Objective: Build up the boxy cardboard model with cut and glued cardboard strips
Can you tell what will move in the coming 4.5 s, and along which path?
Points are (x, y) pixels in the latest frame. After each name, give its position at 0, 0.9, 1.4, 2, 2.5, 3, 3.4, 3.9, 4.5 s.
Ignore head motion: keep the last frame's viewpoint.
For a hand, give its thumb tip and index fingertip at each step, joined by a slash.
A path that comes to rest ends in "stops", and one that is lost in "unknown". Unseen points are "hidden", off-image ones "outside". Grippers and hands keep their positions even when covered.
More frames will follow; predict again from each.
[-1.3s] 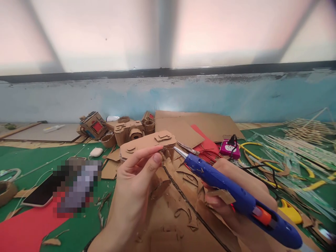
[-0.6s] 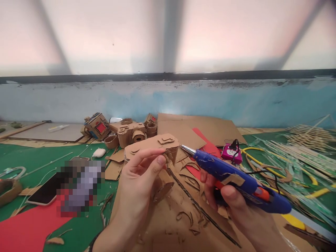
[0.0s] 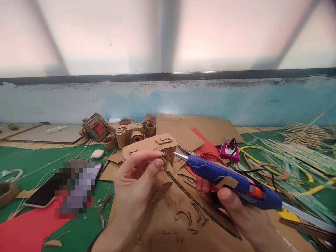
blue hot glue gun: (231, 183) (221, 182) (234, 181) (241, 175) (233, 181) (209, 163) (196, 176) (180, 161) (180, 161)
long cardboard strip: (195, 202) (190, 196) (192, 193) (196, 190) (193, 193) (196, 192) (193, 201) (191, 205) (188, 188)
left hand: (162, 156)/(159, 155) (159, 152)/(155, 151) (160, 157)/(157, 154) (162, 158)/(162, 154) (160, 151)/(156, 150) (154, 149)/(152, 146) (153, 151)/(150, 146) (168, 160)/(165, 158) (170, 167)/(176, 162)
right hand: (216, 189)/(203, 191) (197, 181)/(203, 192) (218, 187)/(198, 178) (226, 170)/(208, 179) (210, 179)/(201, 183) (214, 171)/(209, 168) (208, 181)/(195, 169) (173, 162)/(173, 168) (187, 162)/(185, 170)

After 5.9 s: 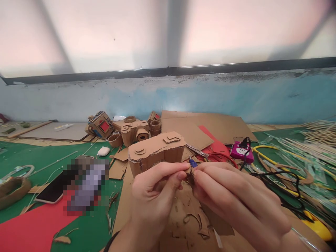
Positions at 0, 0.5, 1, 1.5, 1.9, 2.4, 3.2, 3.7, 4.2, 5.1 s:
long cardboard strip: (214, 216) (212, 215) (208, 210) (207, 210) (208, 211) (206, 207) (206, 203) (210, 213) (210, 216) (207, 213)
left hand: (184, 171)/(192, 166) (187, 169)/(192, 166) (185, 169)/(191, 163) (186, 168)/(193, 165) (184, 166)/(191, 166) (185, 166)/(191, 165) (185, 164)/(190, 166) (184, 161)/(186, 170) (186, 164)/(187, 173) (189, 168)/(192, 171)
right hand: (203, 180)/(189, 178) (199, 175)/(191, 178) (200, 169)/(189, 167) (199, 169)/(189, 170) (199, 171)/(189, 173) (202, 171)/(188, 172) (199, 170)/(189, 170) (190, 168)/(190, 171) (192, 170)/(187, 172) (201, 177)/(190, 180)

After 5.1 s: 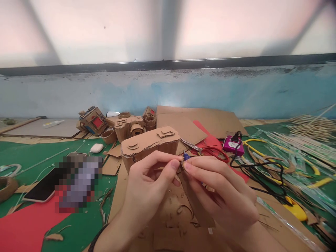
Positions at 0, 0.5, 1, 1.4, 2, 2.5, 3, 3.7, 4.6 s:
long cardboard strip: (197, 203) (197, 203) (198, 203) (198, 202) (204, 205) (200, 204) (196, 196) stops
left hand: (181, 160)/(185, 164) (183, 162)/(188, 164) (182, 162)/(189, 164) (180, 162)/(188, 162) (171, 157)/(180, 159) (176, 162)/(182, 163) (177, 167)/(186, 165) (177, 169)/(187, 168) (192, 179)/(188, 164)
right hand: (193, 169)/(182, 172) (192, 171)/(182, 171) (192, 172)/(182, 170) (193, 171)/(183, 170) (187, 160)/(184, 162) (187, 166)/(182, 165) (197, 171)/(184, 173) (192, 177)/(188, 171) (194, 176)/(186, 170)

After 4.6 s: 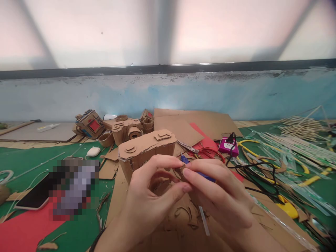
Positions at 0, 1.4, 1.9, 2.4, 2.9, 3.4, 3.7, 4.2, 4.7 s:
blue hot glue gun: (203, 176) (203, 176) (203, 176) (195, 176) (227, 137) (221, 138) hidden (225, 130) hidden
long cardboard strip: (193, 196) (182, 193) (177, 192) (175, 193) (170, 188) (176, 197) (186, 217) (198, 228) (169, 202)
left hand: (187, 180)/(183, 166) (178, 167)/(174, 161) (176, 167)/(176, 161) (175, 166)/(177, 159) (168, 160)/(168, 151) (180, 170)/(178, 160) (195, 195)/(189, 177) (208, 206)/(209, 189) (177, 172)/(175, 159)
right hand: (190, 178)/(181, 172) (183, 170)/(175, 165) (205, 156)/(208, 162) (203, 181)/(192, 171) (227, 142)/(222, 148) (221, 140)/(218, 150) (202, 149)/(203, 167) (220, 131)/(216, 141) (238, 151)/(221, 162)

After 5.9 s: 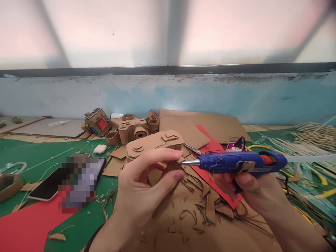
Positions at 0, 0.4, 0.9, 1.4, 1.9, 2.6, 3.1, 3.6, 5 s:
blue hot glue gun: (239, 164) (239, 164) (240, 164) (240, 163) (239, 163) (240, 162) (241, 162) (241, 162) (200, 166)
long cardboard strip: (165, 202) (168, 172) (169, 170) (169, 168) (168, 167) (168, 168) (169, 168) (169, 167) (163, 200)
left hand: (181, 168)/(183, 155) (182, 169)/(181, 155) (180, 169)/(181, 154) (179, 168)/(180, 155) (179, 167)/(178, 155) (178, 167)/(178, 155) (178, 167)/(178, 154) (178, 166)/(179, 153) (175, 161)/(173, 150)
right hand: (240, 175)/(225, 184) (238, 174)/(225, 184) (236, 171)/(228, 186) (234, 175)/(230, 190) (234, 171)/(231, 186) (233, 169)/(229, 180) (235, 172)/(229, 179) (233, 172)/(227, 178) (208, 172)/(198, 162)

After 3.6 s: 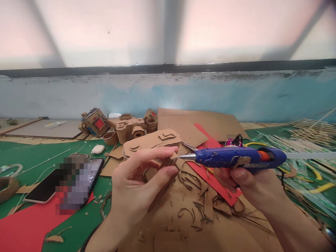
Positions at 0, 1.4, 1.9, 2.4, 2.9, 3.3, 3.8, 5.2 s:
blue hot glue gun: (237, 159) (198, 164) (195, 170) (195, 174) stops
long cardboard strip: (165, 166) (159, 199) (165, 192) (192, 170) (201, 172) (210, 172) (212, 178) (217, 177)
left hand: (175, 165)/(175, 152) (172, 160)/(169, 148) (178, 150)/(174, 139) (207, 137)/(203, 129) (210, 144)/(210, 136) (204, 139)/(210, 137) (209, 140)/(211, 143) (213, 146)/(219, 147)
right hand: (229, 169)/(224, 175) (206, 170)/(196, 160) (204, 175)/(191, 162) (207, 152)/(207, 138) (209, 149)/(208, 142) (212, 145)/(210, 140) (211, 146)/(210, 144) (217, 153)/(223, 147)

